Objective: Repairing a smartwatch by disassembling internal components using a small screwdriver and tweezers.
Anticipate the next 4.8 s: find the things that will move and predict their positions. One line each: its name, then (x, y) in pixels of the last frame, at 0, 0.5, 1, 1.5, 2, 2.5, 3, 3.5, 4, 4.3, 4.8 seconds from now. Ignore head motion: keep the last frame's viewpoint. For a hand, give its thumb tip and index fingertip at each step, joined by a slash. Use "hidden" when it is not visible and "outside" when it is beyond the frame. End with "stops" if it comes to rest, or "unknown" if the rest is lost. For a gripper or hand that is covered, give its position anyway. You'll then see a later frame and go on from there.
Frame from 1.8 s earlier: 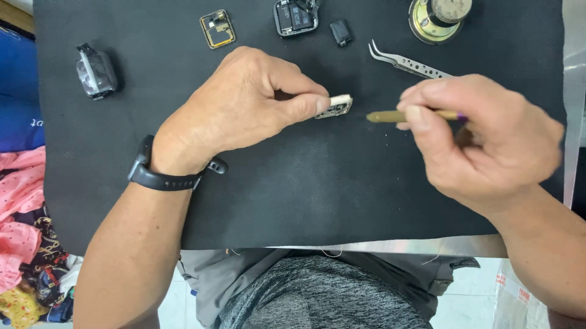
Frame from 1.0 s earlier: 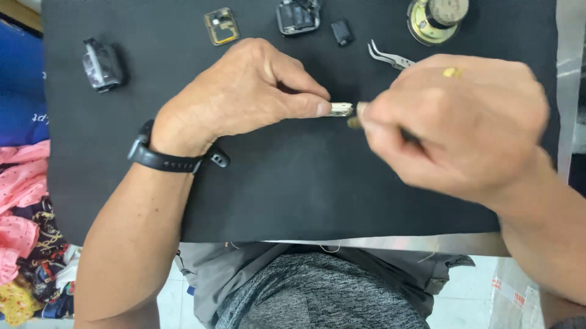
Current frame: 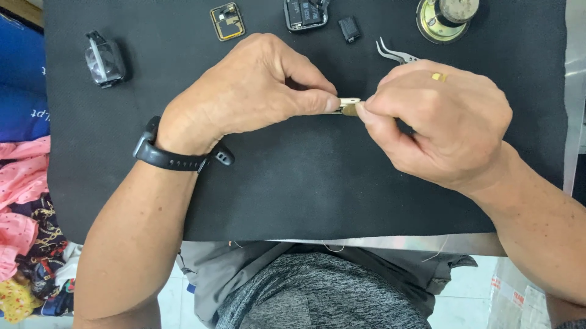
gold smartwatch case: (345, 104) (345, 104) (343, 93) (357, 92) (362, 88) stops
gold precision screwdriver: (353, 110) (353, 109) (390, 109) (460, 48) (455, 52) (469, 42) (465, 47) (459, 50) (459, 51) (458, 52) (450, 60)
left hand: (337, 104)/(342, 104) (338, 104)/(342, 106) (330, 83)/(334, 92) (348, 78)/(348, 65) (351, 73)/(352, 67) (343, 55)/(347, 77) (350, 57)/(352, 92) (347, 62)/(351, 89) (343, 58)/(348, 88) (345, 58)/(350, 88) (345, 53)/(346, 89)
right hand: (372, 89)/(380, 114) (370, 88)/(377, 106) (410, 84)/(425, 128) (464, 11)/(498, 11) (456, 19)/(493, 13) (488, 3)/outside (487, 14)/(519, 2) (482, 16)/(512, 7) (478, 22)/(510, 14) (475, 21)/(508, 18) (462, 34)/(488, 31)

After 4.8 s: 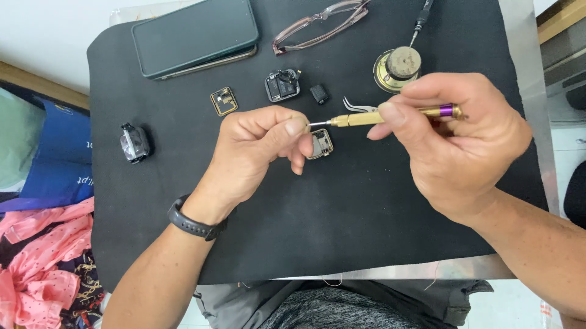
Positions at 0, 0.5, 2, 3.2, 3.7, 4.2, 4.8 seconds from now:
gold precision screwdriver: (383, 117) (372, 116) (373, 126) (373, 129) (371, 130) (368, 125) (372, 115)
left hand: (301, 122)/(309, 146) (292, 115)/(305, 130) (290, 114)/(305, 126) (292, 117)/(307, 133) (293, 115)/(306, 133) (289, 114)/(302, 124) (285, 111)/(305, 124)
right hand: (386, 98)/(405, 94) (369, 107)/(385, 93) (374, 113)/(375, 107) (373, 118)/(375, 114) (360, 128)/(383, 104) (357, 124)/(378, 97) (368, 109)/(384, 86)

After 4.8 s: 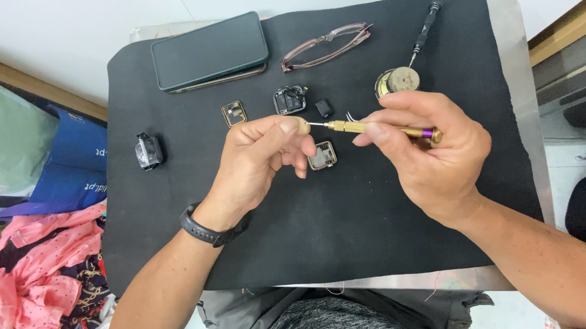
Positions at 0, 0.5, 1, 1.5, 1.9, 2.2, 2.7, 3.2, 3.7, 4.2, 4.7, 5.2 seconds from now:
gold smartwatch case: (322, 155) (322, 155) (322, 156) (329, 165) (328, 167) (327, 168) (327, 168) (326, 168) (321, 174) (318, 175) hidden hidden
gold precision screwdriver: (374, 129) (383, 120) (409, 128) (385, 168) (363, 175) (356, 174) (353, 174) (343, 173) hidden hidden hidden hidden
left hand: (293, 124)/(311, 136) (280, 128)/(289, 140) (318, 171)/(316, 151) (322, 163)/(328, 160) (322, 166)/(327, 171) (321, 164)/(321, 179) (319, 164)/(316, 180) (323, 163)/(305, 182) (326, 162)/(278, 177) (319, 164)/(316, 182) (306, 167)/(279, 181) (306, 168)/(279, 181)
right hand: (370, 124)/(385, 103) (383, 110)/(397, 91) (400, 112)/(407, 78) (378, 149)/(362, 138) (352, 156)/(339, 156) (344, 157)/(334, 156) (342, 159)/(330, 153) (339, 161)/(327, 155) (339, 163)/(323, 162) (331, 167)/(298, 157) (326, 157)/(288, 153) (324, 160)/(286, 154)

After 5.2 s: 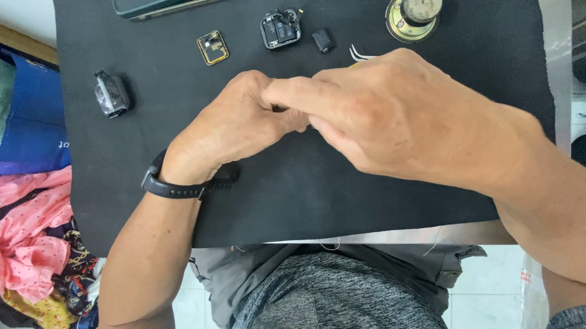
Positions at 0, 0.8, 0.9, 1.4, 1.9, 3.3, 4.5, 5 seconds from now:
gold smartwatch case: hidden hidden hidden hidden hidden hidden (331, 120) (333, 141)
left hand: (302, 118)/(271, 133) (303, 119)/(292, 141) (307, 115)/(309, 138) (312, 109)/(277, 136) (302, 119)/(290, 140) (306, 117)/(277, 138) (322, 121)/(330, 128) (324, 167)/(339, 128)
right hand: (325, 105)/(279, 95) (321, 116)/(302, 102) (319, 114)/(313, 104) (308, 116)/(292, 105) (324, 110)/(285, 99) (311, 104)/(314, 109) (385, 91)/(350, 110) (384, 115)/(363, 93)

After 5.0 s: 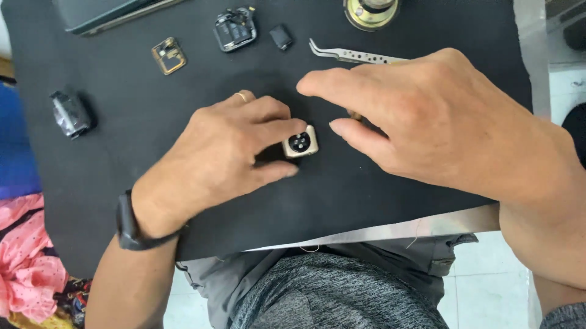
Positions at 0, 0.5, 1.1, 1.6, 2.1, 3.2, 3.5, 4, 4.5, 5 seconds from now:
gold smartwatch case: (299, 142) (298, 120) (287, 122) (291, 115) (292, 111) (291, 124) (291, 124) (291, 124) (283, 131) (284, 130)
gold precision screwdriver: (355, 115) (356, 112) (293, 124) (323, 109) (327, 103) (323, 115) (324, 115) (298, 128) hidden hidden
left hand: (294, 169)/(303, 129) (287, 123)/(295, 120) (287, 110)/(271, 129) (286, 104)/(250, 127) (283, 94)/(255, 121) (288, 112)/(263, 140) (290, 113)/(263, 140) (291, 111)/(244, 138) (280, 115)/(246, 136) (279, 118)/(255, 142)
right hand: (344, 111)/(317, 92) (348, 107)/(325, 95) (298, 107)/(292, 104) (311, 95)/(300, 81) (315, 91)/(300, 75) (304, 99)/(296, 94) (304, 97)/(295, 91) (306, 98)/(294, 98) (281, 98)/(275, 111) (286, 115)/(246, 109)

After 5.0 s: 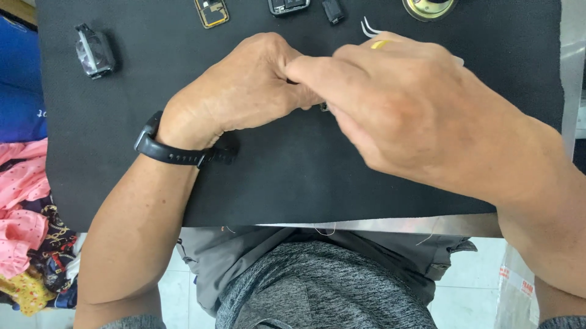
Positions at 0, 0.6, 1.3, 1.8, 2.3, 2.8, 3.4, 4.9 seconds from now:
gold smartwatch case: (325, 106) (325, 105) (326, 106) (308, 26) outside (321, 14) (316, 29) (312, 25)
gold precision screwdriver: hidden hidden hidden (472, 58) (368, 97) (378, 100) (364, 95) (369, 80)
left hand: (321, 93)/(293, 113) (326, 89)/(287, 111) (325, 88)/(272, 93) (276, 35)/(279, 53) outside (310, 33)/(317, 2) (311, 65)/outside (316, 56)/outside
right hand: (341, 86)/(304, 71) (339, 78)/(316, 70) (348, 65)/(324, 70) outside outside outside outside/(325, 58) outside/(350, 73)

